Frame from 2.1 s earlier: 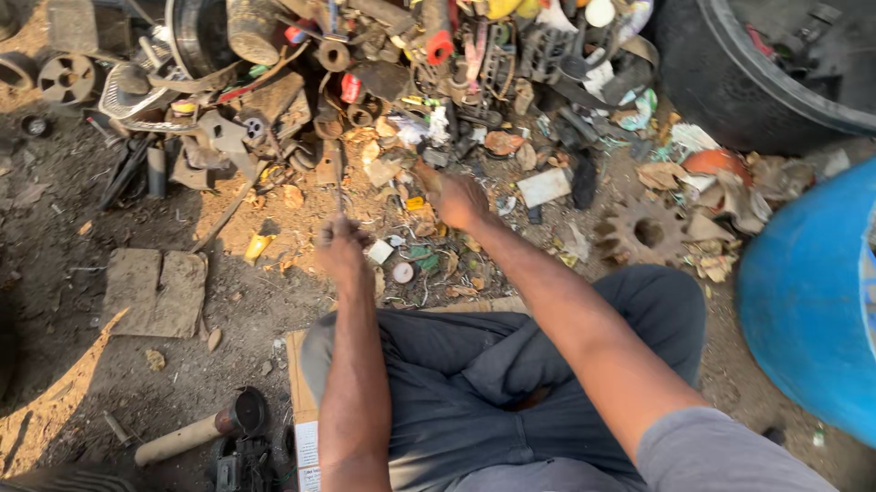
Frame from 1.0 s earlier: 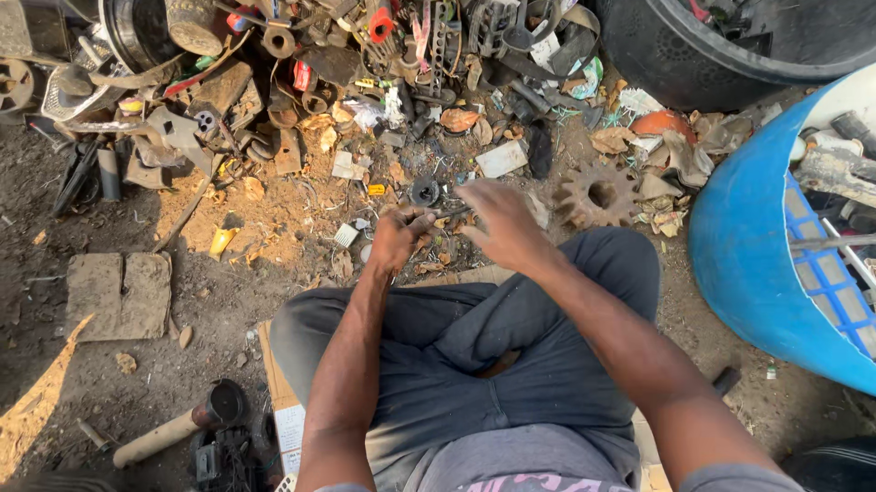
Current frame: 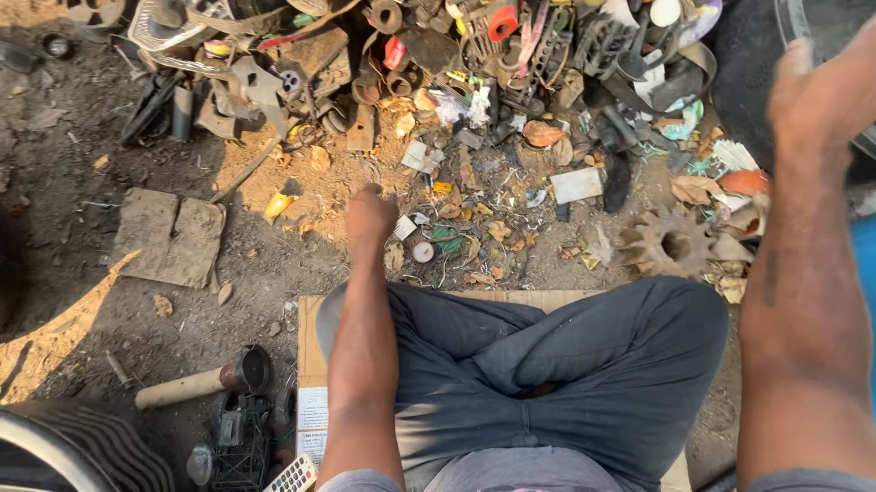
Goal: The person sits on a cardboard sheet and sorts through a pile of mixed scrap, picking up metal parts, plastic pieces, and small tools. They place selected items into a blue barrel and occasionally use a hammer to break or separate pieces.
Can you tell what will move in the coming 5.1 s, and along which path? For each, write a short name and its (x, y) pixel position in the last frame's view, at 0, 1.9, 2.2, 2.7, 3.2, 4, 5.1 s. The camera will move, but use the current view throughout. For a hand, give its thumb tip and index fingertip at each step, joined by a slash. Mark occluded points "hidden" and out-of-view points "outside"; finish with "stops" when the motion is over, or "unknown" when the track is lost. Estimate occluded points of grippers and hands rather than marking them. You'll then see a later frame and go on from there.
green circuit board piece: (446, 239) hidden (483, 203) (453, 206) (441, 204) hidden (436, 200)
left hand: (393, 192)/(373, 193) (466, 230)/(459, 224) (485, 208)/(483, 215) (449, 195)/(422, 179) (489, 225)/(486, 216) (473, 184)/(472, 188) (473, 206)/(467, 205)
right hand: (741, 62)/(826, 3) outside (549, 260)/(559, 229) (560, 198)/(577, 205) (544, 224)/(551, 224) (497, 184)/(509, 177) (576, 173)/(574, 156)

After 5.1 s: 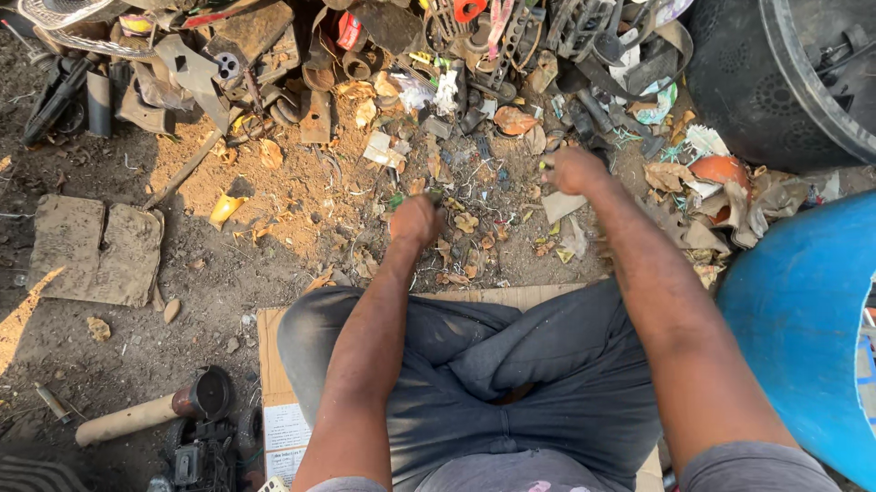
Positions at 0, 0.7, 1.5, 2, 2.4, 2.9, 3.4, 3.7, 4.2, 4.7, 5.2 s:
green circuit board piece: (397, 201) (390, 215) (380, 233) (380, 233) (380, 233) (380, 233) (380, 233) (380, 233) (380, 233) (380, 233) (542, 177)
left hand: (437, 206)/(430, 204) (397, 193)/(400, 197) (470, 218)/(482, 229) (828, 227)/(804, 234) (530, 203)/(522, 188) (352, 198)/(359, 198) (397, 175)/(383, 176) (465, 207)/(464, 205) (443, 179)/(408, 158) (354, 177)/(343, 181) (327, 170)/(301, 185)
right hand: (541, 169)/(539, 150) (497, 180)/(501, 161) (494, 232)/(512, 198) (505, 218)/(518, 201) (514, 206)/(507, 201) (594, 175)/(595, 157) (820, 96)/(811, 101) (491, 200)/(490, 197) (656, 187)/(642, 176) (404, 293)/(384, 282) (527, 240)/(504, 218)

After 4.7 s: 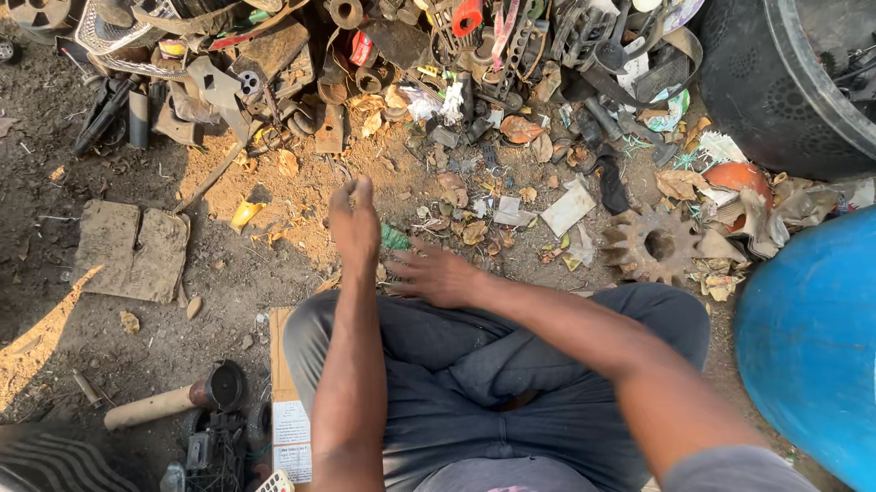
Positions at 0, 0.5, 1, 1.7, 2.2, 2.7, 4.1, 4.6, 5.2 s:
white rectangular plate: (568, 209) hidden hidden hidden hidden (713, 232) hidden hidden (711, 210)
green circuit board piece: (394, 238) (551, 182) (568, 169) (568, 169) (590, 158) hidden hidden hidden hidden
thin metal rod: hidden hidden hidden hidden hidden hidden (422, 212) (424, 213) (439, 203)
left hand: (364, 181)/(355, 185) (342, 175)/(318, 190) (333, 167)/(291, 177) (430, 163)/(432, 165) (399, 193)/(396, 193) (416, 189)/(409, 190) (435, 203)/(428, 208) (438, 204)/(430, 206) (452, 199)/(441, 197)
right hand: (412, 295)/(393, 284) (536, 244)/(513, 223) (431, 296)/(408, 287) (472, 237)/(462, 213) (582, 240)/(551, 218) (701, 202)/(704, 205) (669, 174)/(688, 156) (680, 110)/(684, 103) (733, 135)/(742, 134)

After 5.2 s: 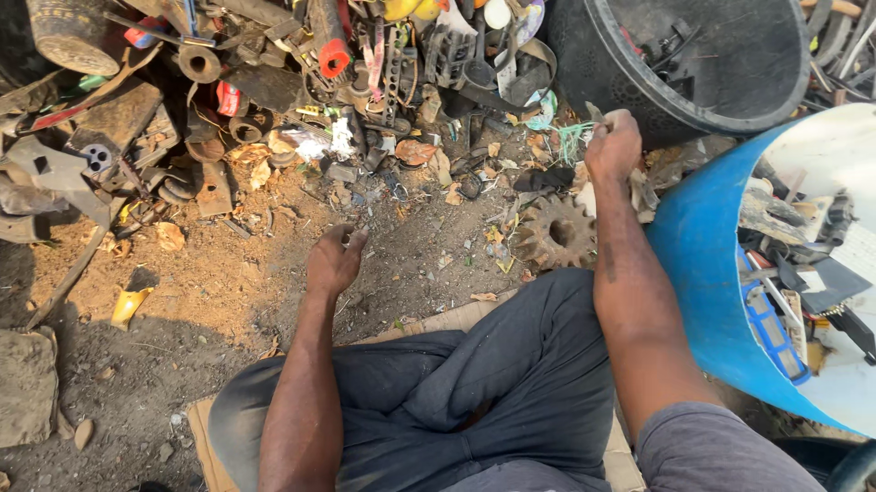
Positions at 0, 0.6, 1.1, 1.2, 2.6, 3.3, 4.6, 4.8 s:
tangled green string: (572, 137) (527, 141) (600, 158) (616, 169) (594, 146) stops
thin metal rod: (350, 238) (346, 238) (334, 241) (337, 240) (355, 279) (370, 283) hidden hidden
left hand: (363, 232)/(352, 231) (368, 250)/(363, 236) (360, 243)/(354, 237) (361, 244)/(355, 237) (354, 233)/(360, 235) (362, 229)/(366, 228) (302, 229)/(303, 227) (316, 226)/(318, 222)
right hand: (594, 123)/(600, 121) (493, 261)/(476, 244) (608, 202)/(599, 196) (618, 206)/(610, 194) (464, 157)/(463, 155) (398, 284)/(392, 261) (319, 170)/(321, 134) (342, 210)/(336, 179)

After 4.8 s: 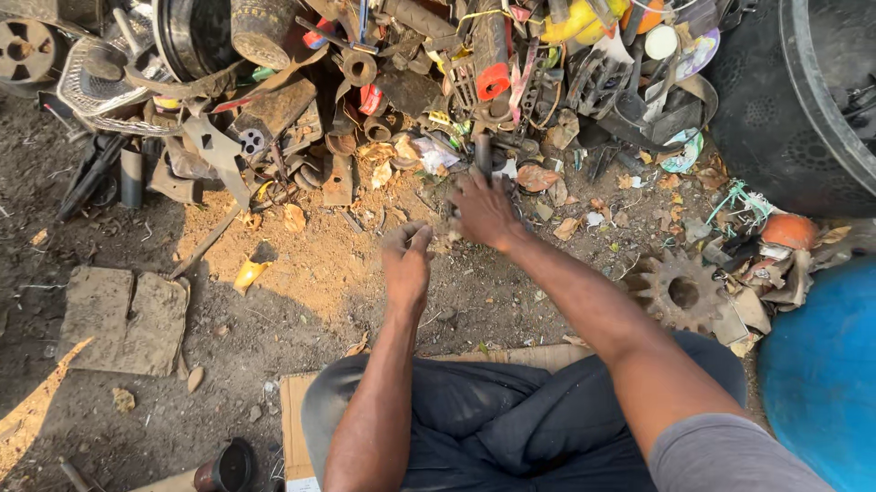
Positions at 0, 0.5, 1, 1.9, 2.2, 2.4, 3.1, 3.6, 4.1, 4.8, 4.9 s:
short dark tube: (483, 154) (483, 154) (483, 154) (467, 375) (480, 306) (461, 289) (491, 342) (511, 346) (746, 434) (717, 292) (746, 289)
small metal pipe fitting: hidden (504, 254) (504, 254) (495, 249) (497, 245) (482, 250) (531, 259) (688, 311) hidden hidden hidden
dark curved plastic piece: hidden (479, 174) (559, 224) hidden hidden hidden hidden hidden hidden hidden hidden
left hand: (424, 232)/(425, 228) (431, 234)/(431, 231) (438, 234)/(434, 232) (429, 275)/(418, 271) (476, 257)/(466, 244) (478, 259)/(465, 240) (455, 239)/(458, 237) (438, 242)/(441, 240) (527, 306)/(523, 278) (455, 272)/(450, 261) (454, 271)/(450, 261)
right hand: (448, 220)/(448, 188) (489, 190)/(488, 168) (582, 235)/(588, 208) (502, 256)/(492, 236) (508, 236)/(496, 256) (491, 244)/(481, 266) (542, 279)/(540, 243) (753, 344)/(731, 319) (519, 320)/(528, 285) (659, 264)/(674, 259) (674, 266)/(689, 254)

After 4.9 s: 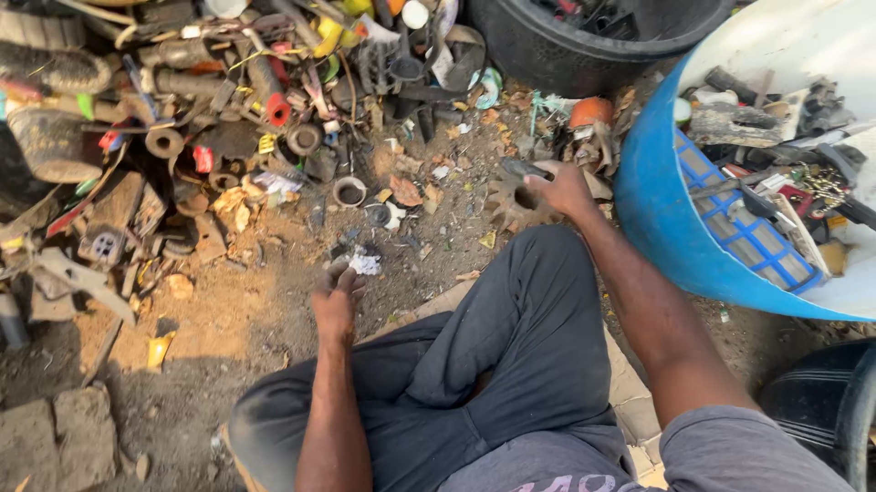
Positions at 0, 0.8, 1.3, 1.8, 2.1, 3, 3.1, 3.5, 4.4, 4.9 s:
black and red toy gun: (266, 85) (266, 85) (266, 85) (266, 85) (278, 97) (396, 212) (392, 213) (410, 231) (543, 173) (493, 127)
black slotted plastic piece: hidden hidden hidden hidden hidden hidden hidden (329, 220) (294, 237) (309, 253)
left hand: (350, 271)/(347, 265) (357, 280)/(354, 273) (322, 268)/(322, 265) (336, 263)/(332, 258) (334, 266)/(335, 263) (351, 256)/(352, 254) (351, 257)/(354, 255) (327, 244)/(326, 241) (331, 260)/(271, 232) (323, 263)/(291, 238)
right hand: (524, 183)/(534, 169) (587, 160)/(591, 139) (364, 180)/(376, 165) (332, 203)/(326, 182) (262, 93)/(263, 26) (420, 240)/(409, 199) (420, 238)/(407, 203) (448, 248)/(414, 240) (574, 203)/(576, 171) (536, 144)/(507, 143)

